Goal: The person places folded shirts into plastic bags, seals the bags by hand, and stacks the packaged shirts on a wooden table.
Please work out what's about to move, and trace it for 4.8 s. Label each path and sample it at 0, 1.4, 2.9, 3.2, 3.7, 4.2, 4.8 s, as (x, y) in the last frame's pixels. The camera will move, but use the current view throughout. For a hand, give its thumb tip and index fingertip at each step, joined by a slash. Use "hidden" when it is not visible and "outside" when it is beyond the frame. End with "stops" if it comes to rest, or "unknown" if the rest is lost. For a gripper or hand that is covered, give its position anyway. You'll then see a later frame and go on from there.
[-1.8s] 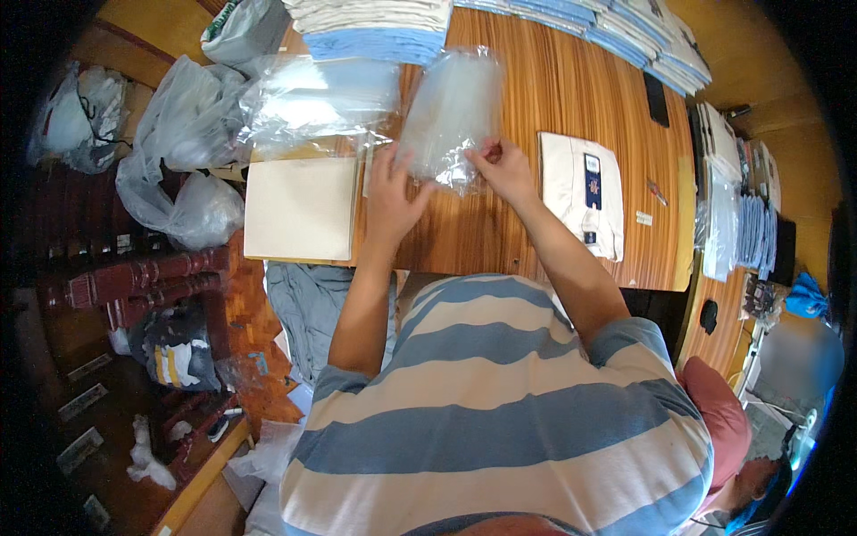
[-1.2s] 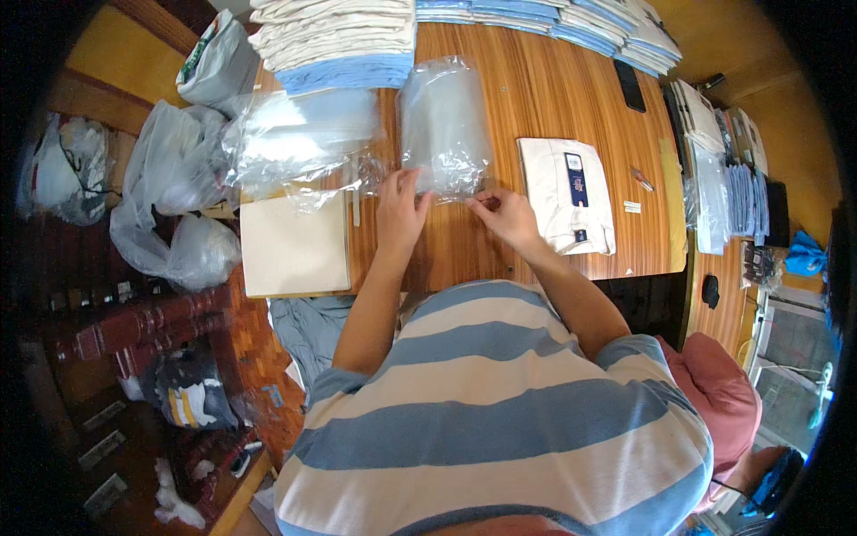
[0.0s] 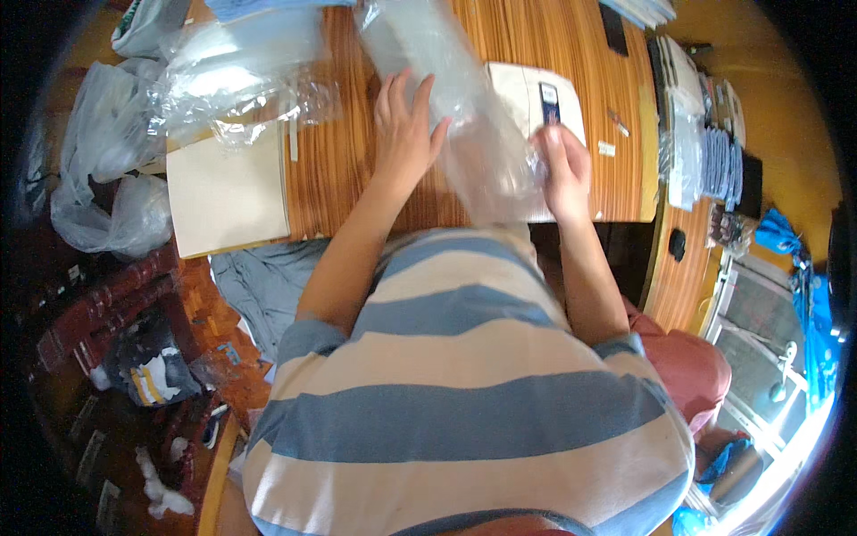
stack of narrow clear plastic bags: (412, 47) (412, 47) (412, 47) (412, 47) (438, 61) (466, 88) (464, 85)
narrow clear plastic bag: (490, 161) (571, 163) (386, 194) (477, 176) (485, 158) (494, 182) (454, 164)
left hand: (452, 118)/(433, 76) (554, 166)/(554, 149) (386, 200)/(385, 183) (462, 168)/(450, 133) (440, 125)/(438, 109) (448, 166)/(443, 154) (463, 126)/(437, 103)
right hand: (545, 134)/(531, 142) (658, 134)/(637, 111) (475, 108)/(482, 85) (475, 90)/(478, 86) (481, 98)/(478, 91) (491, 121)/(482, 123) (469, 157)/(463, 150)

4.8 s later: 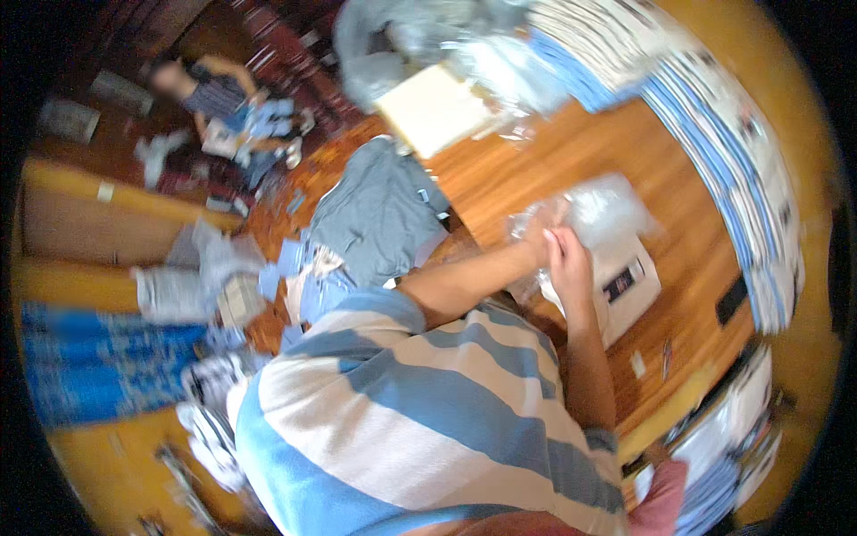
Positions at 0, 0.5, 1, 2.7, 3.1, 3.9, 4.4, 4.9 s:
stack of narrow clear plastic bags: (596, 218) (610, 224) (595, 213) (479, 254) (462, 257) (280, 197) (278, 293) (229, 288)
narrow clear plastic bag: (538, 248) (547, 258) (543, 232) (483, 264) (439, 273) hidden hidden hidden
left hand: (570, 246)/(573, 218) (566, 252)/(587, 236) (524, 244)/(545, 226) (483, 269)/(511, 259) (432, 283)/(454, 273) (231, 219)/(262, 200) (182, 284)/(199, 247) (202, 365)/(211, 347)
right hand: (547, 235)/(549, 233) (560, 252)/(571, 239) (569, 233)/(581, 225) (527, 216)/(532, 223) (496, 222)/(492, 215) (302, 168)/(274, 175) (242, 237)/(238, 256) (224, 255)/(200, 227)

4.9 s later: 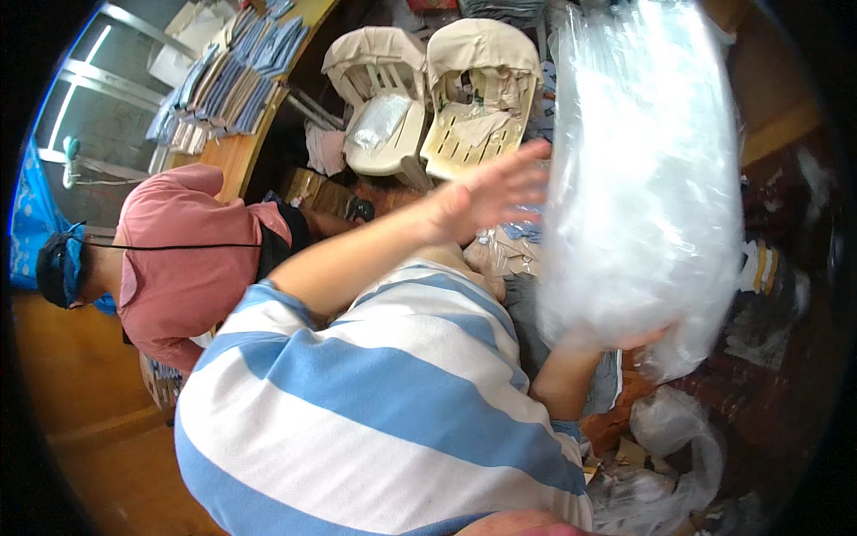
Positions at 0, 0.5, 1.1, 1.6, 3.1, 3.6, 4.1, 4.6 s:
stack of narrow clear plastic bags: (643, 188) (497, 132) (490, 154) (490, 154) hidden hidden hidden hidden
wide clear plastic bag: hidden hidden hidden hidden outside (371, 529) (328, 452) (371, 502)
wide clear plastic bag: hidden hidden hidden hidden hidden (434, 513) (479, 420) (485, 474)
left hand: (480, 174)/(557, 149) (464, 97)/(464, 80) (435, 165)/(430, 152) (470, 192)/(468, 189) (452, 525)/outside outside (503, 478)/(529, 488) outside
right hand: (612, 328)/(691, 321) (509, 248)/(537, 233) (510, 301)/(514, 312) (462, 323)/(468, 334) outside outside (275, 464)/(278, 461) (322, 496)/(313, 493)

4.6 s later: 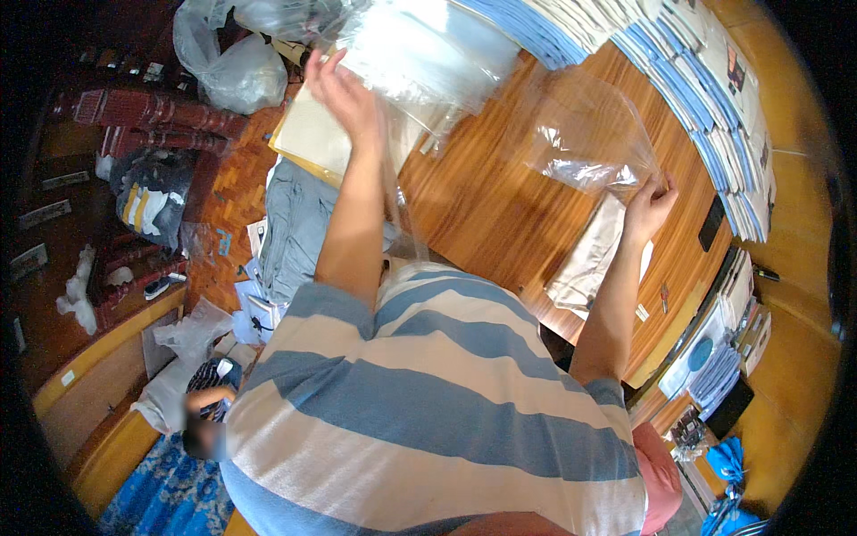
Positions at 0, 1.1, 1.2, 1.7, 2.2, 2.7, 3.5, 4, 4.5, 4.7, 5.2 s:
wide clear plastic bag: (589, 134) (531, 165) (534, 158) (567, 153) (591, 175) (493, 215) (493, 215) (493, 215) (462, 240) (486, 244) (584, 274)
wide clear plastic bag: (395, 188) (231, 208) (226, 104) (446, 82) (431, 82) (365, 114) (365, 114) (365, 114) (365, 114) (386, 119) (396, 79)
black smartphone: (711, 222) (711, 222) (711, 222) (711, 222) (711, 222) (711, 222) (488, 61) (462, 39) stops
left hand: (348, 67)/(344, 51) (243, 207)/(230, 186) (273, 143)/(254, 111) (467, 53)/(478, 40) (426, 94)/(418, 50) (434, 75)/(416, 43) (469, 82)/(461, 69) (476, 86)/(476, 78) (425, 243)/(413, 211) (398, 166)/(395, 140) (476, 152)/(473, 122)
right hand: (652, 174)/(663, 175) (565, 163)/(579, 153) (569, 165)/(580, 159) (607, 194)/(606, 199) (631, 220)/(626, 215) (687, 198)/(693, 200) (510, 108)/(510, 71) (481, 69)/(475, 50) (488, 244)/(485, 225) (521, 246)/(520, 235) (639, 272)/(628, 270)

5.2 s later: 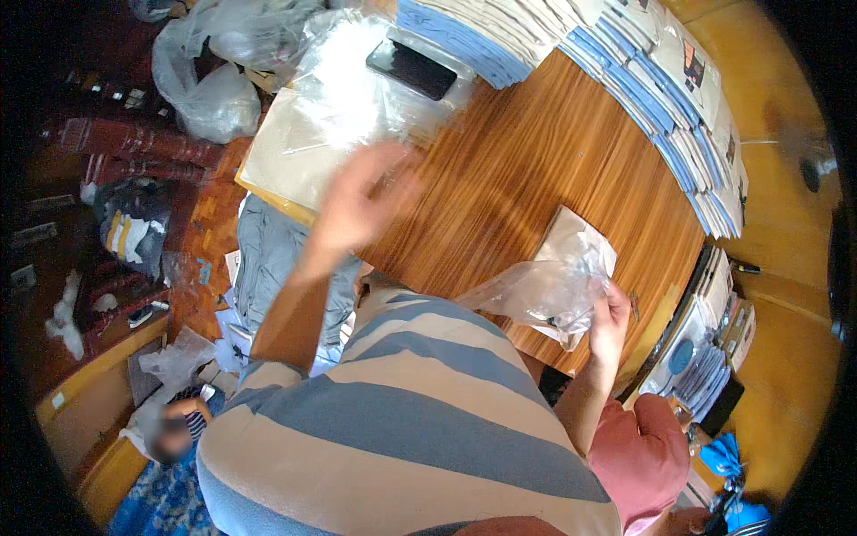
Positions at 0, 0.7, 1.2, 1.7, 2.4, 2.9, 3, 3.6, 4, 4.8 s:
wide clear plastic bag: (542, 288) (559, 262) (565, 242) (558, 254) (577, 298) (630, 236) (605, 234) (632, 189) (588, 177) (588, 182)
left hand: (412, 182)/(409, 153) (524, 281)/(545, 250) (579, 196)/(582, 204) (653, 232)/(636, 243) (565, 338)/(579, 316) (621, 214)/(618, 215) (607, 207)/(607, 204) (607, 170)/(607, 167) (547, 191)/(544, 184) (551, 213)/(543, 211)
right hand: (594, 282)/(584, 281) (595, 266)/(585, 275) (628, 283)/(628, 272) (632, 272)/(641, 242) (650, 294)/(646, 285) (676, 241)/(681, 225) (648, 246)/(648, 237) (671, 239)/(674, 233) (600, 238)/(605, 238) (605, 265)/(602, 262)

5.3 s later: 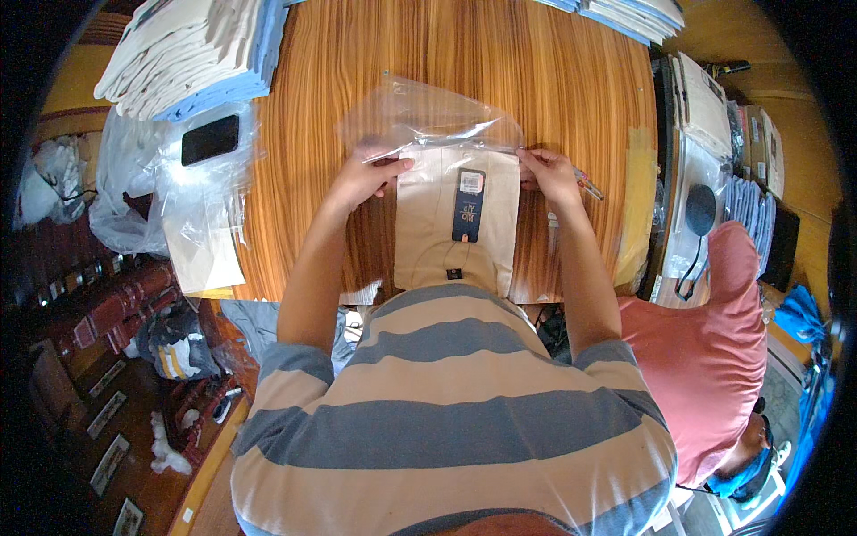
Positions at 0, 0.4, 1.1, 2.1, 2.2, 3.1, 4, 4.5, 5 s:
folded cream shirt with dark tag: (457, 220) (454, 219) (447, 223) (412, 164) (413, 172) (381, 208) (374, 143) (383, 141) (386, 144)
wide clear plastic bag: (435, 127) (449, 159) (445, 216) (417, 173) (417, 181) (386, 201) (383, 158) (390, 161) (391, 161)
left hand: (413, 163)/(404, 167) (401, 210)/(393, 203) (394, 298)/(395, 296) (419, 291)/(433, 241) (406, 283)/(424, 244) (344, 164)/(320, 131) (455, 203)/(472, 174) (448, 212)/(479, 193) (450, 215)/(477, 193)
right hand: (520, 151)/(516, 159) (517, 208)/(521, 206) (501, 299)/(504, 296) (458, 204)/(447, 217) (458, 225)/(453, 234) (451, 196)/(447, 191) (487, 208)/(485, 199) (489, 247)/(486, 235) (463, 242)/(455, 229)

